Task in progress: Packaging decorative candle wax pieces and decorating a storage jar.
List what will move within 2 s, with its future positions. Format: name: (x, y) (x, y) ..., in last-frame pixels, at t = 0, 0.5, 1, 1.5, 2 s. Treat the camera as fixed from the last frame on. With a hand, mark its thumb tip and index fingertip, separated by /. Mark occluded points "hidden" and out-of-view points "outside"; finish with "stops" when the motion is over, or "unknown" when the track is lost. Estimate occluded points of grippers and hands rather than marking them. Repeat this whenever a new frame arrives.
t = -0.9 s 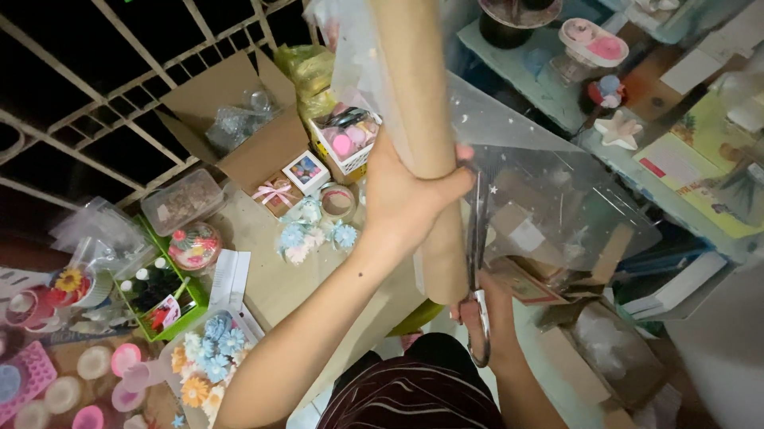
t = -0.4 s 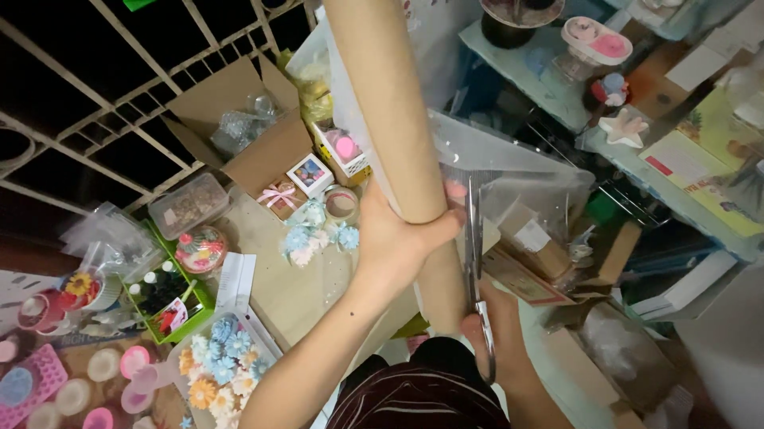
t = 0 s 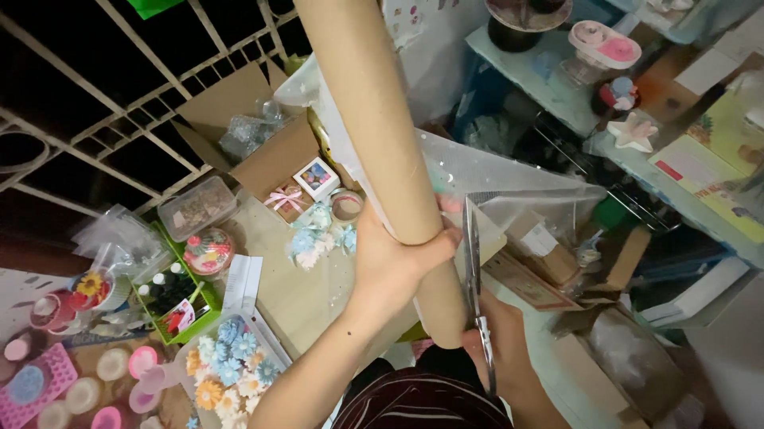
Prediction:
long brown cardboard tube: (375, 131) (365, 134) (351, 129) (312, 142) (445, 141)
metal scissors: (479, 310) (474, 312) (476, 329) (493, 320) (466, 320)
clear star-patterned wrapping film: (483, 197) (467, 195) (456, 211) (426, 243) (370, 275)
left hand: (451, 236)/(426, 192) (446, 237)/(426, 200) (416, 209)/(406, 192) (418, 272)/(407, 247) (375, 276)/(393, 250)
right hand: (459, 333)/(454, 290) (458, 333)/(457, 303) (449, 347)/(467, 327) (441, 331)/(471, 308) (417, 349)/(445, 321)

